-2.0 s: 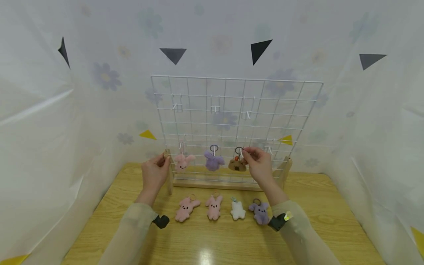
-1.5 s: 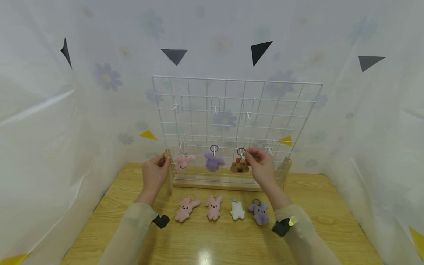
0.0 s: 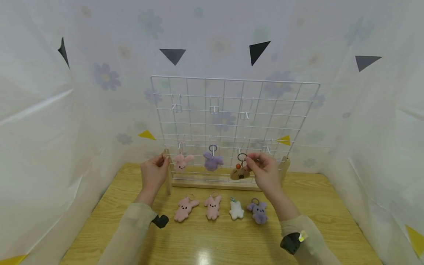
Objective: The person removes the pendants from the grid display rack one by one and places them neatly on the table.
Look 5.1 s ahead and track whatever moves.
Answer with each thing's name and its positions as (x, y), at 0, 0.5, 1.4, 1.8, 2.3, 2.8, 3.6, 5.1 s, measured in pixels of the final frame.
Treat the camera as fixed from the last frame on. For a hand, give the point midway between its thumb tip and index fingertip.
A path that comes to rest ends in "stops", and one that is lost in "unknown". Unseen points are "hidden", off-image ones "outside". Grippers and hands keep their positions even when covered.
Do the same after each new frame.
brown capybara plush keychain: (240, 172) (241, 180) (250, 207) (256, 215) (258, 227) (260, 236) (262, 263) (257, 250)
right hand: (248, 159) (250, 168) (260, 194) (265, 205) (267, 215) (269, 227) (272, 247) (259, 227)

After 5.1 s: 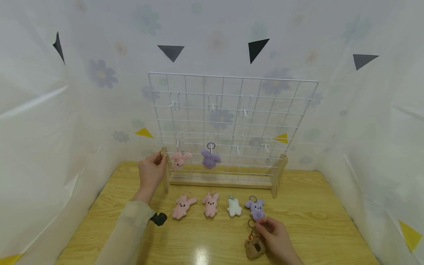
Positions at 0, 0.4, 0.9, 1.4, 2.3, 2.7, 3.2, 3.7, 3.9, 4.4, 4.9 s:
right hand: (257, 225) (257, 224) (259, 217) (253, 205) (234, 179) (226, 171) (219, 162) (215, 152) (215, 151) (215, 149) (215, 147)

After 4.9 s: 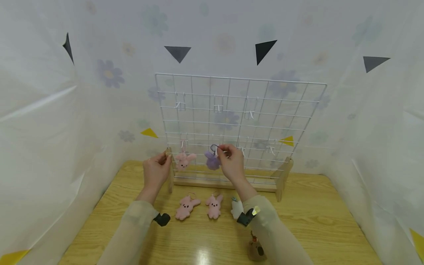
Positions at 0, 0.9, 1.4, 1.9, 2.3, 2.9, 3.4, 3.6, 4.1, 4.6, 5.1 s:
purple plush bunny keychain: (213, 160) (212, 163) (212, 166) (214, 169) (214, 177) (218, 189) (221, 202) (223, 209) (226, 225) (227, 245) (232, 261)
right hand: (219, 148) (220, 151) (221, 153) (222, 158) (223, 165) (227, 178) (230, 192) (232, 199) (235, 216) (236, 234) (241, 248)

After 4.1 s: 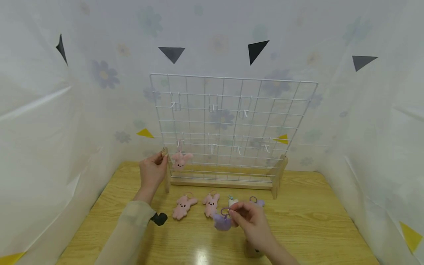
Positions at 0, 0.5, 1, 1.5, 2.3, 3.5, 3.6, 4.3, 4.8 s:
purple plush bunny keychain: (222, 222) (224, 242) (229, 257) (225, 252) (225, 247) stops
right hand: (231, 213) (233, 231) (237, 245) (237, 242) (230, 227) (221, 203) (219, 200) (204, 178) (197, 169)

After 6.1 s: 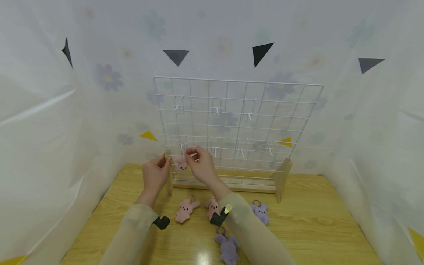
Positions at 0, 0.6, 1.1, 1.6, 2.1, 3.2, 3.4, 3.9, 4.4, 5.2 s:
pink plush bunny keychain: (182, 163) (182, 163) (181, 163) (180, 164) (180, 163) (183, 162) (183, 163) (184, 165) (182, 166) (183, 176)

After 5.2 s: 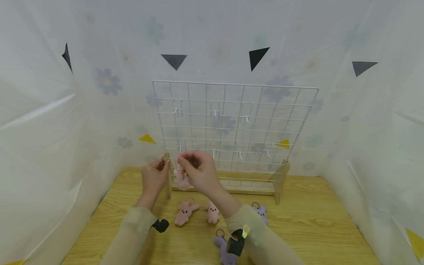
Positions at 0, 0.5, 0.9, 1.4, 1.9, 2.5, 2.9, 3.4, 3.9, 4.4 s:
pink plush bunny keychain: (182, 178) (188, 189) (191, 196) (197, 205) (199, 218) (199, 235) (198, 248) (199, 260) (202, 255) (197, 249)
right hand: (179, 161) (187, 170) (192, 178) (197, 188) (198, 204) (196, 224) (195, 236) (199, 247) (199, 232) (196, 223)

